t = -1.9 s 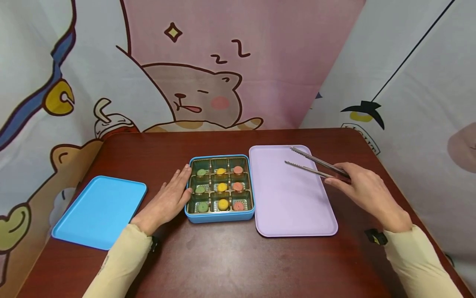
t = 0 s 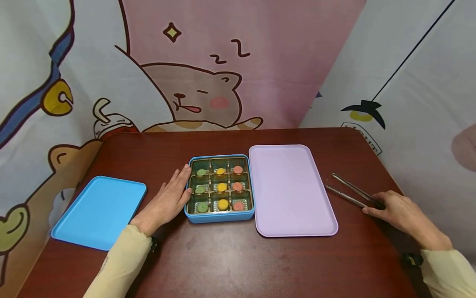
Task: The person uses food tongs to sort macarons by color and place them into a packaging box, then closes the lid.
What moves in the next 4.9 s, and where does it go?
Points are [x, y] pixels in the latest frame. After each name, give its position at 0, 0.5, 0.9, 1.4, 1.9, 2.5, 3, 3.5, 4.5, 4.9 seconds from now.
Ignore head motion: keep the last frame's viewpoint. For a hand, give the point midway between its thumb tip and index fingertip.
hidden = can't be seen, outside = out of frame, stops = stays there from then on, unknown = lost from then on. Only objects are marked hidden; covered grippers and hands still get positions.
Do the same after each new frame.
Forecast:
blue square box lid: [99, 212] [99, 212] [99, 212] [99, 212] [99, 212] [99, 212] [101, 213] [109, 209] [121, 207] [121, 207]
right hand: [378, 205] [367, 191] [331, 182] [280, 193] [260, 200] [254, 203] unknown

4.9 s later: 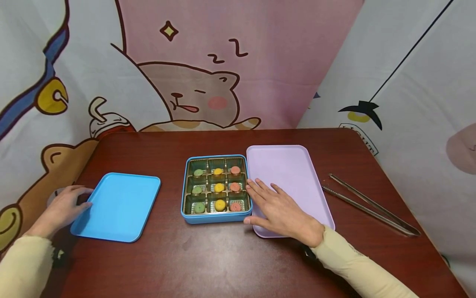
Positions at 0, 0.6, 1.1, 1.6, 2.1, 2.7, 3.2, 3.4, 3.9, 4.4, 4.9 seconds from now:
blue square box lid: [117, 207] [111, 207] [113, 197] [127, 173] [153, 152] [196, 140] [214, 137] [215, 138] [220, 135] [219, 135] [216, 139]
left hand: [92, 199] [89, 185] [88, 173] [90, 155] [113, 135] [158, 125] [175, 126] [177, 128] [181, 132] [182, 139] [180, 146]

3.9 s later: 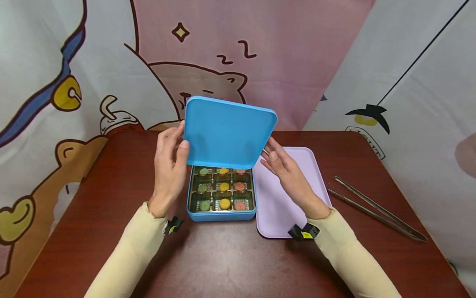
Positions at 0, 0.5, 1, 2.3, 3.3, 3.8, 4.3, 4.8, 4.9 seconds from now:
blue square box lid: [228, 133] [227, 133] [224, 137] [225, 169] [222, 181] stops
left hand: [190, 131] [191, 137] [188, 144] [198, 176] [200, 191] [200, 194] [201, 195] [213, 171] [215, 169]
right hand: [273, 142] [272, 141] [271, 149] [261, 176] [256, 193] [255, 194] [254, 195] [251, 174] [250, 172]

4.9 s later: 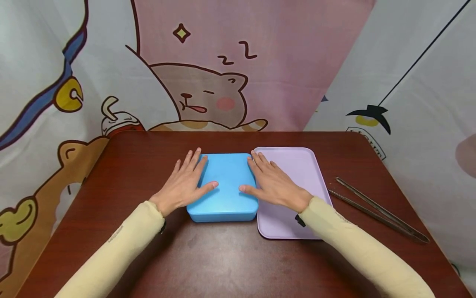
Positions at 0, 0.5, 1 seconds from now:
left hand: [216, 170] [217, 171] [215, 181]
right hand: [250, 173] [248, 173] [252, 184]

